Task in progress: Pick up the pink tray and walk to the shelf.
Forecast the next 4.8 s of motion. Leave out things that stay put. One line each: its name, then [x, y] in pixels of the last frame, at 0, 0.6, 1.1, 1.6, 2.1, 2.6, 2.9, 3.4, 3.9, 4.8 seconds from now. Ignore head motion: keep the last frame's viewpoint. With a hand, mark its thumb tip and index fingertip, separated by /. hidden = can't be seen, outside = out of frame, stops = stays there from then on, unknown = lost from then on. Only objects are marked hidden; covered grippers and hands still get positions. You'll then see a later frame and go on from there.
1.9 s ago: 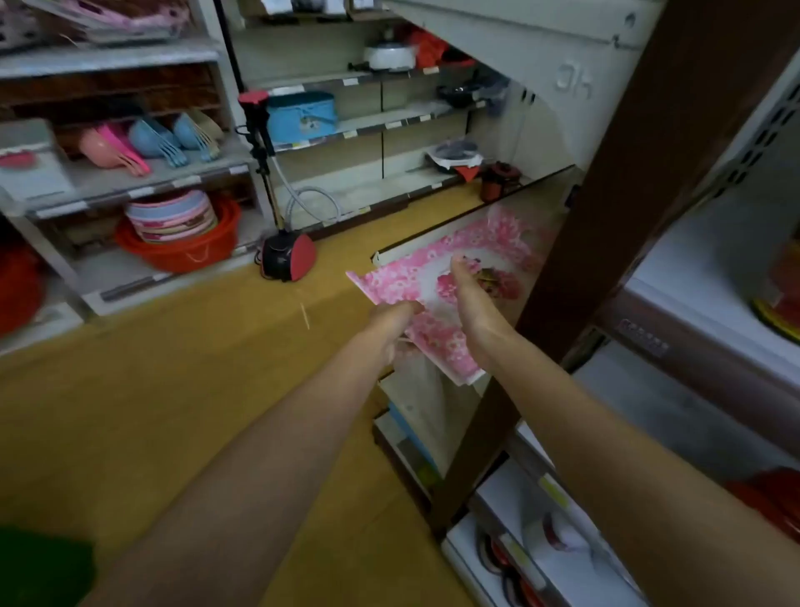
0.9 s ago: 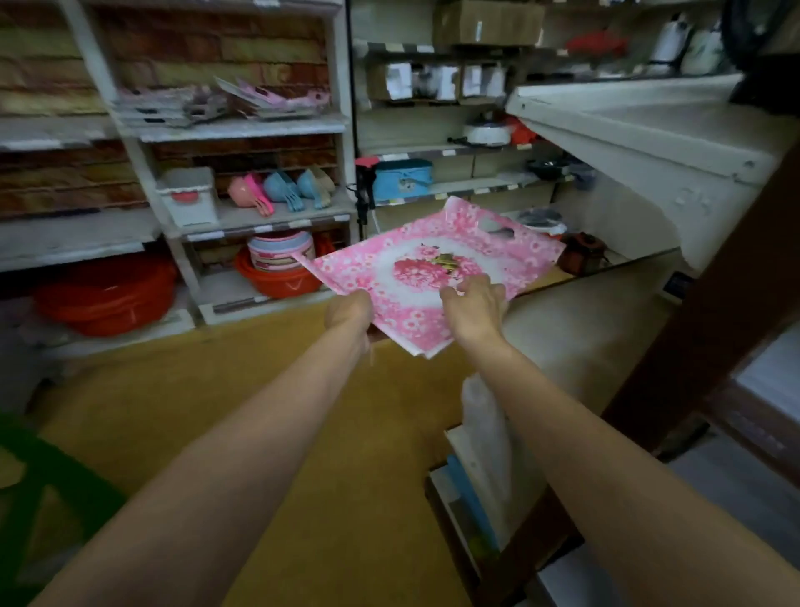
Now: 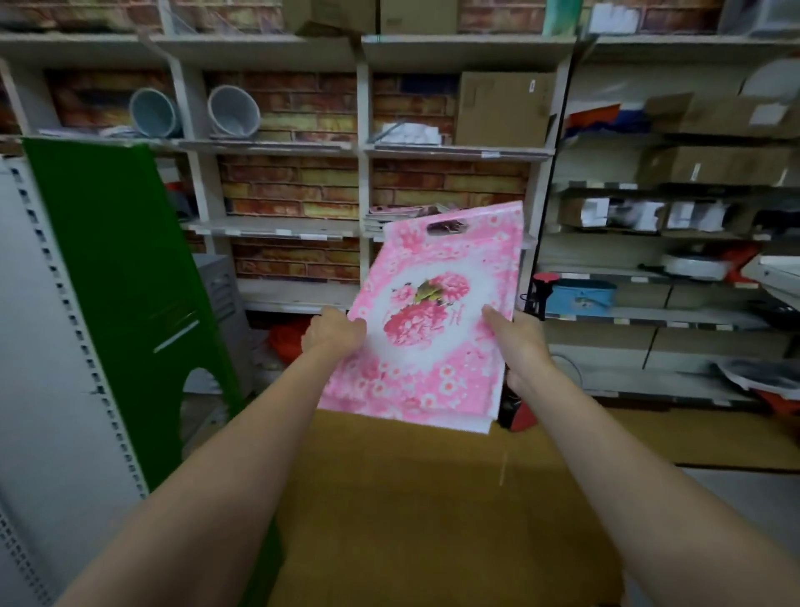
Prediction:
pink floral tray: [428, 313] [380, 278] [399, 251] [414, 240] [402, 223] [415, 221] [411, 219] [391, 208] [399, 209] [396, 196]
left hand: [360, 322]/[331, 322] [323, 273]/[323, 286] [357, 257]/[358, 268] [377, 246]/[368, 259] [374, 230]/[364, 237] [391, 229]/[382, 236] [384, 227]/[377, 236] [370, 215]/[362, 222] [384, 216]/[382, 221] [383, 201]/[377, 205]
right hand: [483, 307]/[478, 312] [457, 280]/[446, 293] [470, 261]/[459, 268] [463, 250]/[456, 257] [445, 233]/[442, 243] [450, 228]/[447, 239] [443, 229]/[440, 238] [420, 216]/[418, 224] [428, 218]/[426, 225] [418, 206]/[417, 210]

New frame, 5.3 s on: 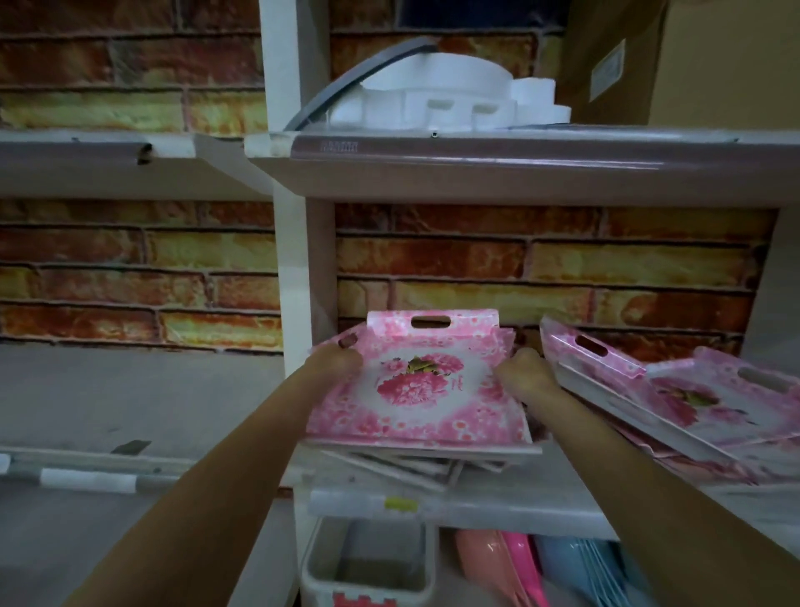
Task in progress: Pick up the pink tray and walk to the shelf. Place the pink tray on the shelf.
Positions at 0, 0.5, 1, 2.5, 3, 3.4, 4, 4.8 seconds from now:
pink floral tray: [419, 380] [405, 359] [394, 354] [506, 373] stops
pink floral tray: [656, 398] [656, 398] [656, 398] [611, 378] [544, 345] [369, 374] outside outside
left hand: [364, 359]/[355, 356] [362, 347]/[354, 345] [380, 347]/[370, 324] [562, 352]/[561, 351] [469, 337]/[478, 337] [278, 403]/[283, 404] outside outside
right hand: [498, 370]/[503, 382] [471, 357]/[476, 358] [463, 351]/[474, 351] [659, 382]/[659, 381] [613, 371]/[614, 372] [458, 375]/[456, 365] [146, 409]/[146, 414] outside

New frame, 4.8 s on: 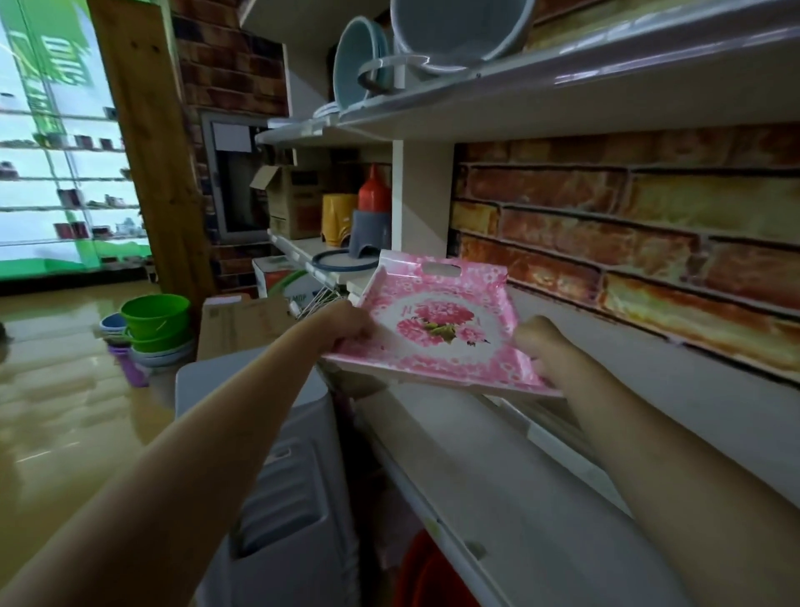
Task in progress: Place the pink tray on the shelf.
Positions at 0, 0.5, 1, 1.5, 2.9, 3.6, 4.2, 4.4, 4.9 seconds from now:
pink floral tray: [438, 325] [420, 303] [438, 304] [438, 298] [440, 287] stops
left hand: [367, 336]/[366, 335] [365, 299]/[364, 300] [389, 304]/[387, 301] [400, 282]/[400, 282] [500, 284]/[499, 290] outside unknown
right hand: [512, 336]/[520, 334] [476, 317]/[481, 322] [486, 310]/[492, 317] [482, 308]/[485, 314] [526, 302]/[527, 303] outside unknown

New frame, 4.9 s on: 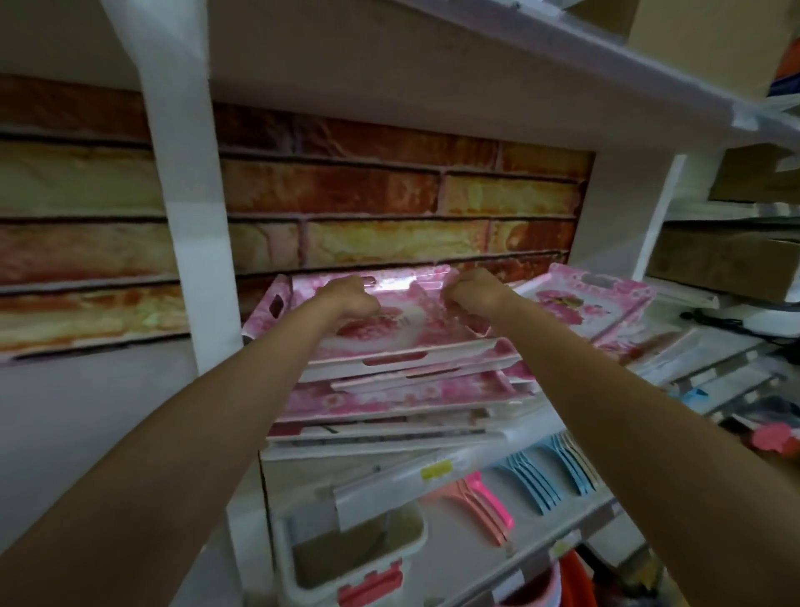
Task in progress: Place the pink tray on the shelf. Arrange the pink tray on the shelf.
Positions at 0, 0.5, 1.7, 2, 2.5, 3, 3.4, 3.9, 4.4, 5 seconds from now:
pink floral tray: [388, 323] [370, 326] [308, 323] [201, 375] outside outside outside outside outside outside
left hand: [387, 315]/[375, 305] [339, 316]/[305, 277] [202, 317]/[208, 327] [3, 401]/outside unknown
right hand: [444, 297]/[447, 310] [434, 309]/[437, 298] [425, 323]/[430, 312] [353, 360]/[363, 339] outside outside outside outside outside outside

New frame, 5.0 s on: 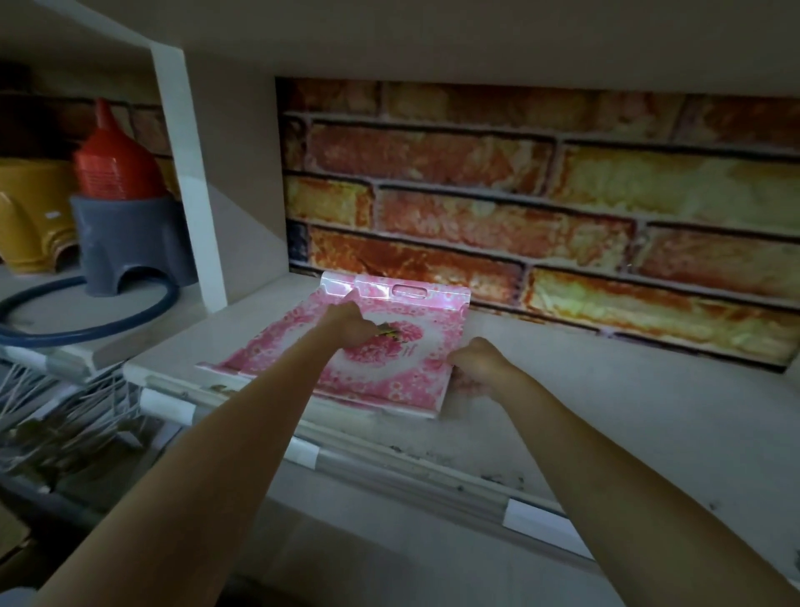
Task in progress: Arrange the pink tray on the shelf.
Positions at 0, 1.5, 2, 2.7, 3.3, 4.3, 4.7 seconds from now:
pink floral tray: [381, 347] hidden hidden hidden hidden [448, 360] [448, 360]
left hand: [375, 321]/[356, 331] outside outside outside outside unknown

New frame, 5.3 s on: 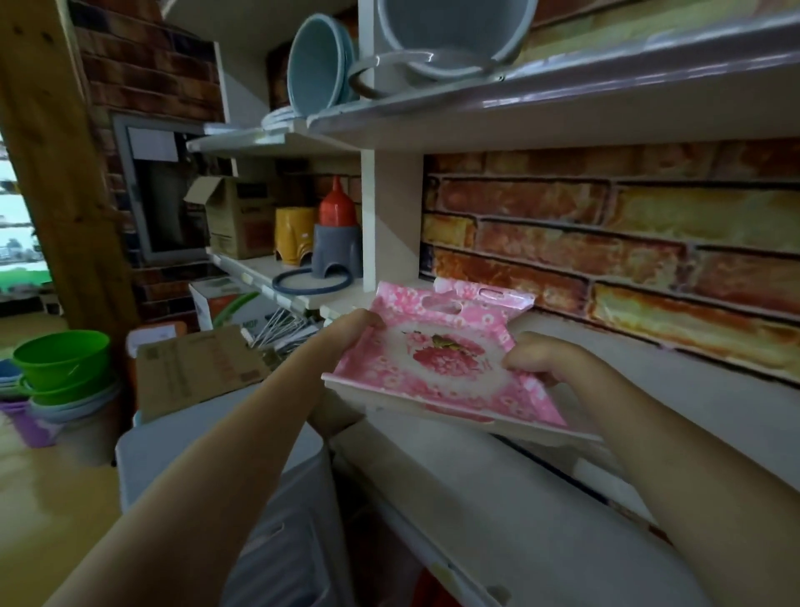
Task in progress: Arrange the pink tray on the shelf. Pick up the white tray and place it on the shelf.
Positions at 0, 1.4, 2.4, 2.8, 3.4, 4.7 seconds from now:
pink floral tray: [444, 358] [444, 314] [429, 308] [429, 308] hidden hidden
left hand: [382, 325]/[387, 334] [409, 278]/[407, 285] [474, 300]/[467, 303] [637, 347]/[622, 346] outside outside
right hand: [513, 365]/[516, 366] [479, 312]/[475, 313] [509, 307]/[510, 312] [680, 353]/[694, 362] outside unknown

